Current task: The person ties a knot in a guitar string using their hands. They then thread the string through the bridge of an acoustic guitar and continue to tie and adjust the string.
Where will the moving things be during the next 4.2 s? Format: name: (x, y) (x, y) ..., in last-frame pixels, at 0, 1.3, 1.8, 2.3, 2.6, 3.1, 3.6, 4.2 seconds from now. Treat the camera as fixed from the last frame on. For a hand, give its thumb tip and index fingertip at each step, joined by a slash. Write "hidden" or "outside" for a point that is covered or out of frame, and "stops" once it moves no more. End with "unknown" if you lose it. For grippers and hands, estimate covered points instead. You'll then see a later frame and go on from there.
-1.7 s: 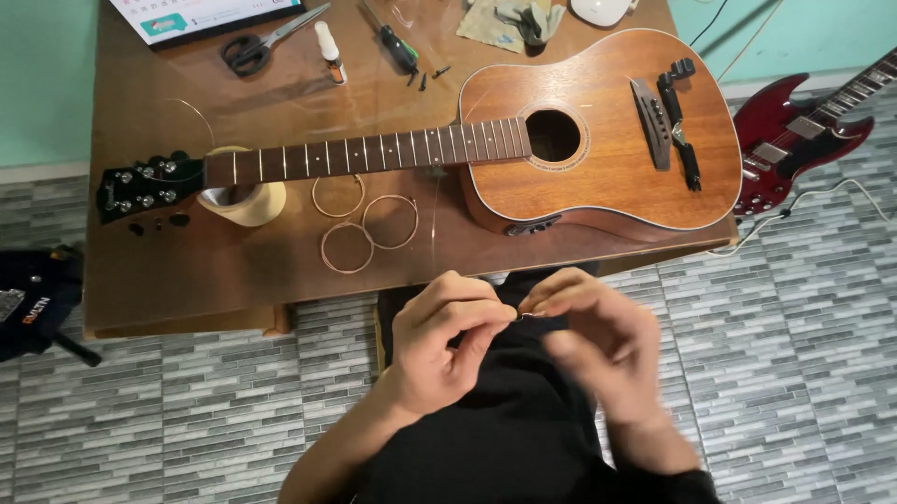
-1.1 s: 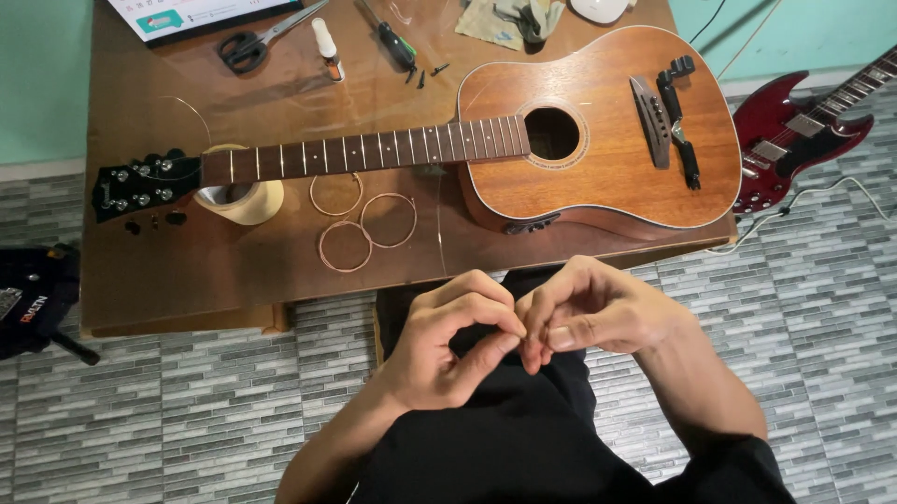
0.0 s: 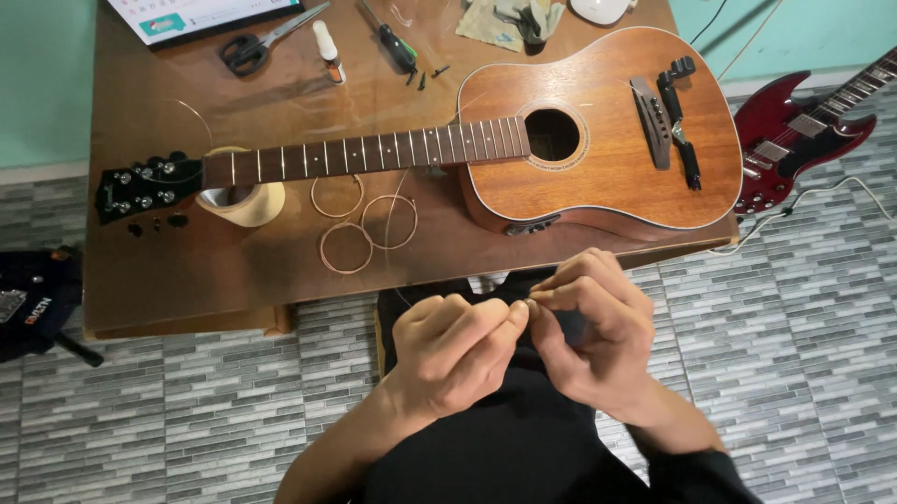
thin metal guitar string: (387, 238) (432, 240) (428, 254) (408, 221) (418, 241) (440, 247) (457, 241) (463, 246)
left hand: (518, 314)/(521, 310) (469, 332)/(489, 309) (465, 316)/(465, 299) (461, 306)/(465, 302) (451, 311)/(455, 308) (467, 327)/(467, 322) (468, 312)/(469, 312) (452, 306)/(456, 316)
right hand: (531, 299)/(541, 313) (489, 342)/(481, 332) (479, 331)/(483, 317) (465, 310)/(484, 312) (459, 324)/(456, 317) (491, 329)/(494, 325) (491, 325)/(499, 326) (482, 310)/(468, 314)

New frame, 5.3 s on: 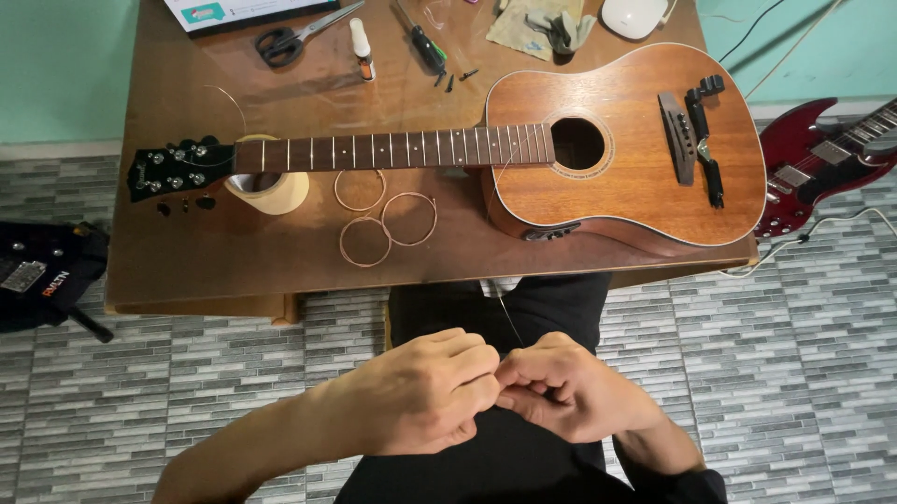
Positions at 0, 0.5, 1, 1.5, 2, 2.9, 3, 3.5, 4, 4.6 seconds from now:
thin metal guitar string: (502, 301) (503, 302) (502, 303) (468, 264) (491, 259) (506, 255) (500, 253) (491, 245) (480, 253) (486, 252)
left hand: (465, 391)/(460, 401) (481, 396)/(465, 401) (482, 404)/(466, 412) (505, 339)/(494, 320) (508, 332)/(507, 324) (493, 351)/(484, 352) (492, 349)/(483, 354) (476, 355)/(505, 345) (539, 355)/(542, 348) (526, 353)/(532, 339)
right hand: (493, 400)/(493, 406) (490, 402)/(491, 409) (485, 414)/(491, 417) (558, 346)/(549, 342) (523, 337)/(521, 334) (510, 357)/(514, 345) (512, 362)/(508, 345) (541, 358)/(549, 349) (559, 352)/(560, 357) (541, 334)/(541, 341)

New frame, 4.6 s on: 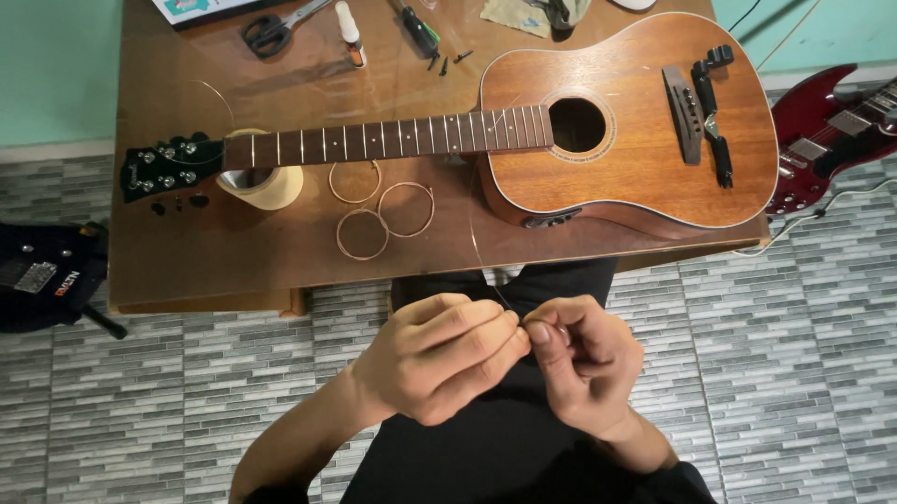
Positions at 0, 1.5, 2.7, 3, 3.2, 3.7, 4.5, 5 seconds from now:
thin metal guitar string: (475, 244) (498, 234) (510, 250) (509, 245) (516, 245) (465, 253) (495, 241) (474, 242)
left hand: (516, 350)/(524, 334) (506, 324)/(504, 331) (506, 343)/(501, 345) (522, 359)/(513, 335) (529, 361)/(523, 344) (527, 369)/(531, 363) (541, 367)/(545, 358) (524, 340)/(527, 337)
right hand: (536, 327)/(536, 333) (539, 336)/(533, 322) (524, 345)/(513, 337) (536, 350)/(539, 339) (537, 357)/(539, 343) (553, 370)/(547, 365) (565, 380)/(562, 367) (561, 353)/(558, 331)

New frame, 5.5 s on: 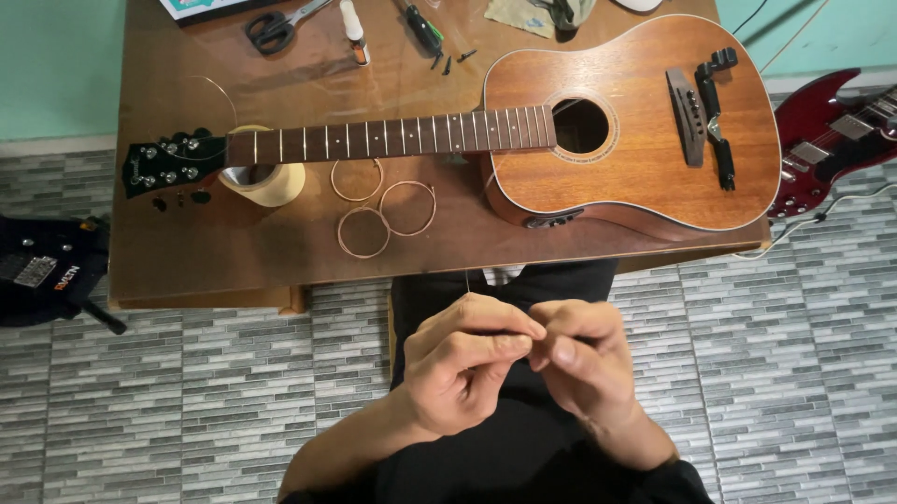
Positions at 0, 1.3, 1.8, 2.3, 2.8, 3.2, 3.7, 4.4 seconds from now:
thin metal guitar string: (465, 259) (469, 229) (493, 242) (454, 254) (477, 237) (483, 233) (521, 242) (483, 236)
left hand: (515, 347)/(523, 345) (512, 338)/(516, 336) (532, 347)/(535, 338) (517, 339)/(524, 348) (521, 341)/(526, 339) (521, 341)/(522, 340) (514, 334)/(521, 324) (519, 310)/(523, 306)
right hand: (554, 350)/(542, 367) (534, 351)/(530, 349) (537, 346)/(544, 342) (541, 348)/(531, 335) (542, 345)/(543, 347) (534, 354)/(546, 354) (530, 327)/(544, 331) (527, 318)/(540, 325)

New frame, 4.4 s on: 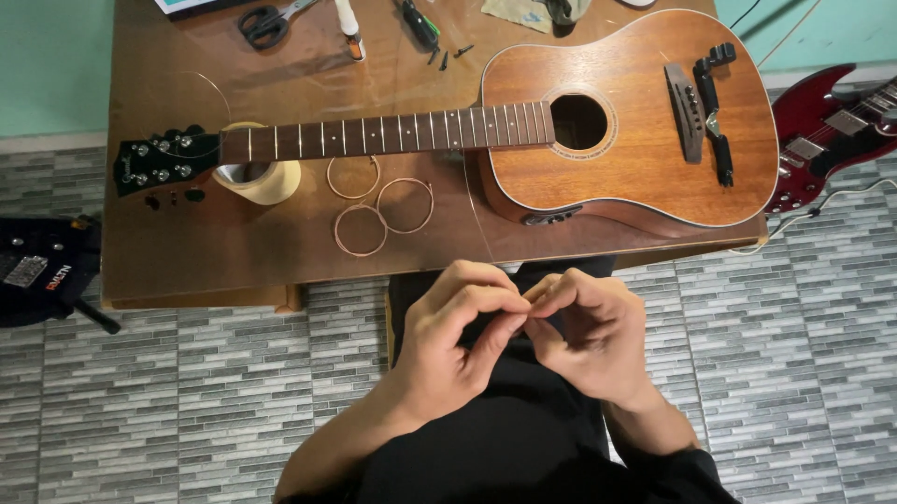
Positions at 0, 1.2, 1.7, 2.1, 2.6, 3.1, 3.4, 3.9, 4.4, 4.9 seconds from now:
thin metal guitar string: (482, 235) (504, 245) (483, 239) (480, 250) (498, 257) (536, 261) (541, 262) (543, 265) (554, 267) (494, 254)
left hand: (518, 310)/(523, 306) (505, 317)/(511, 311) (493, 299)/(494, 293) (499, 311)/(502, 314) (500, 328)/(500, 320) (497, 320)/(494, 321) (493, 320)/(493, 321) (492, 323)/(485, 329) (494, 323)/(491, 331) (478, 379)/(485, 374)
right hand: (526, 318)/(539, 325) (515, 301)/(520, 313) (516, 298)/(518, 299) (515, 313)/(512, 310) (522, 335)/(528, 322) (504, 324)/(516, 318) (496, 343)/(516, 314) (497, 344)/(519, 327) (499, 345)/(518, 330) (523, 374)/(520, 370)

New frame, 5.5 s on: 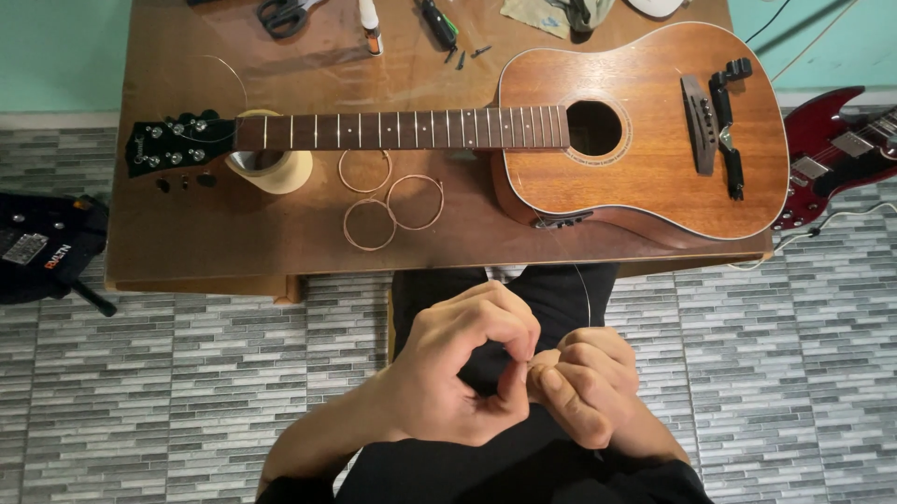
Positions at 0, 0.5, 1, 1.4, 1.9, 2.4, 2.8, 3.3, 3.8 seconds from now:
thin metal guitar string: (576, 266) (562, 268) (581, 269) (502, 233) (485, 248) (538, 276) (434, 274) (427, 243) (424, 243)
left hand: (527, 358)/(515, 358) (501, 377)/(531, 354) (544, 378)/(542, 334) (533, 335)/(527, 333) (514, 319)/(512, 322) (520, 341)/(524, 323) (527, 320)/(525, 321) (527, 314)/(530, 314) (525, 312)/(524, 314)
right hand: (545, 362)/(555, 380) (531, 362)/(543, 362) (531, 388)/(554, 367) (556, 357)/(549, 340) (519, 328)/(548, 343) (522, 343)/(534, 335) (555, 320)/(564, 287) (544, 311)/(551, 315) (540, 311)/(543, 313)

